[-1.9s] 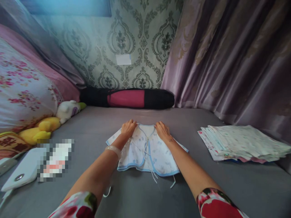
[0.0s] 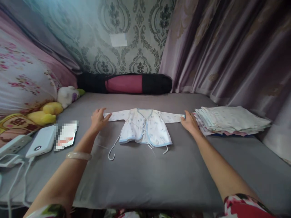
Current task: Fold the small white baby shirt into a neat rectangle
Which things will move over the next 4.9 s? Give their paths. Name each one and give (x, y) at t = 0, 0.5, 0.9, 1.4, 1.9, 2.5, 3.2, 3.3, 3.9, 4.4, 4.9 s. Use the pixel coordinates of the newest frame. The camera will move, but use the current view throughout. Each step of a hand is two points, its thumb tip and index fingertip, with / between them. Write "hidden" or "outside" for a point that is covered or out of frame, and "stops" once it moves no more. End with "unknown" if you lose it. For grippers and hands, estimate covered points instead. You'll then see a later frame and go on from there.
left hand: (111, 114)/(107, 109) (139, 141)/(139, 136) (132, 127)/(133, 129) (144, 141)/(144, 144) (124, 143)/(122, 133) (121, 139)/(125, 136) (137, 128)/(138, 125) (139, 129)/(140, 122) (139, 131)/(136, 122) (141, 131)/(136, 122) (140, 127)/(137, 123)
right hand: (182, 117)/(183, 111) (150, 143)/(149, 138) (155, 135)/(154, 136) (149, 130)/(147, 129) (165, 143)/(163, 135) (167, 142)/(163, 137) (155, 131)/(155, 124) (152, 133)/(155, 125) (148, 116)/(146, 118) (145, 116)/(143, 117) (149, 112)/(147, 113)

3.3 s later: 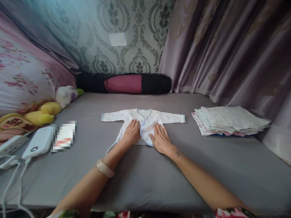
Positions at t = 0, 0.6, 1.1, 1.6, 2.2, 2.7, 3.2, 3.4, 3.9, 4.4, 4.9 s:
left hand: (138, 129)/(139, 122) (138, 131)/(135, 122) (140, 131)/(135, 122) (139, 127)/(136, 123) (144, 130)/(142, 130) (140, 131)/(143, 124) (139, 132)/(141, 130) (139, 133)/(141, 130) (143, 131)/(142, 127) (145, 134)/(145, 126) (146, 134)/(144, 125)
right hand: (151, 134)/(154, 125) (147, 116)/(145, 118) (144, 116)/(143, 117) (149, 112)/(146, 113) (149, 118)/(145, 117) (150, 115)/(147, 113) (143, 129)/(146, 121) (144, 134)/(145, 125) (148, 118)/(150, 112) (151, 110)/(150, 109) (153, 109)/(153, 109)

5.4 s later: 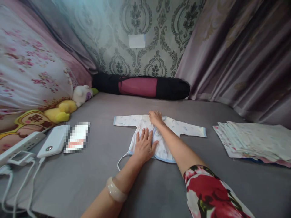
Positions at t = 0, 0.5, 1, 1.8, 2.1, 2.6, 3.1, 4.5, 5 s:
left hand: (157, 141)/(152, 131) (157, 141)/(152, 131) (138, 136)/(139, 130) (116, 147)/(115, 150) (120, 128)/(119, 128) (146, 129)/(148, 128) (172, 147)/(172, 147) (174, 130)/(176, 126) (176, 129)/(175, 124)
right hand: (150, 115)/(149, 114) (151, 115)/(150, 112) (150, 134)/(156, 126) (144, 142)/(147, 131) unknown

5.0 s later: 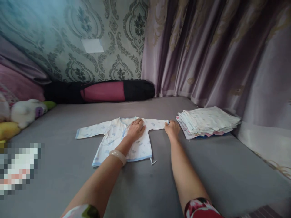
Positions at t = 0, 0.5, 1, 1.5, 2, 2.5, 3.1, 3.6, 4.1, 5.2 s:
left hand: (145, 126)/(145, 122) (146, 130)/(145, 121) (148, 129)/(146, 120) (149, 131)/(146, 120) (143, 132)/(144, 121) (126, 140)/(127, 133) (119, 135)/(122, 131) (112, 132)/(116, 129) (110, 130)/(113, 128) (106, 130)/(109, 128)
right hand: (167, 123)/(170, 123) (165, 118)/(166, 121) (161, 110)/(159, 110) (151, 112)/(149, 112) (148, 115)/(145, 114) (140, 119)/(139, 118) (131, 121)/(128, 118) (118, 128)/(121, 122) (120, 126)/(124, 120) (134, 125)/(140, 119)

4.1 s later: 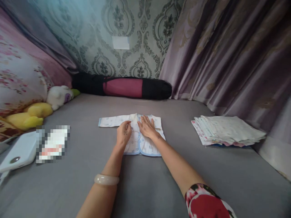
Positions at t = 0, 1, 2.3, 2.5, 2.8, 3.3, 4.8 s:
right hand: (138, 122)/(141, 117) (151, 123)/(156, 118) (136, 125)/(139, 118) unknown

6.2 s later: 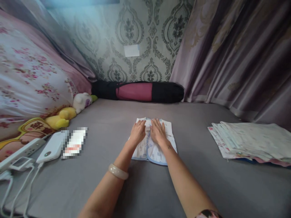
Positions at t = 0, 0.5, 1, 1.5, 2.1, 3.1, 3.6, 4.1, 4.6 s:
left hand: (143, 127)/(147, 122) (147, 128)/(145, 121) (141, 125)/(142, 120) (151, 128)/(150, 122) (147, 130)/(146, 124) (147, 149)/(147, 138) (145, 155)/(147, 143) (142, 148)/(143, 139) (140, 148)/(140, 138)
right hand: (152, 127)/(151, 120) (149, 130)/(149, 123) (149, 129)/(149, 123) (154, 128)/(155, 122) (150, 128)/(151, 122) (149, 144)/(150, 134) (148, 154)/(148, 142) (157, 148)/(159, 137) (163, 149)/(165, 138)

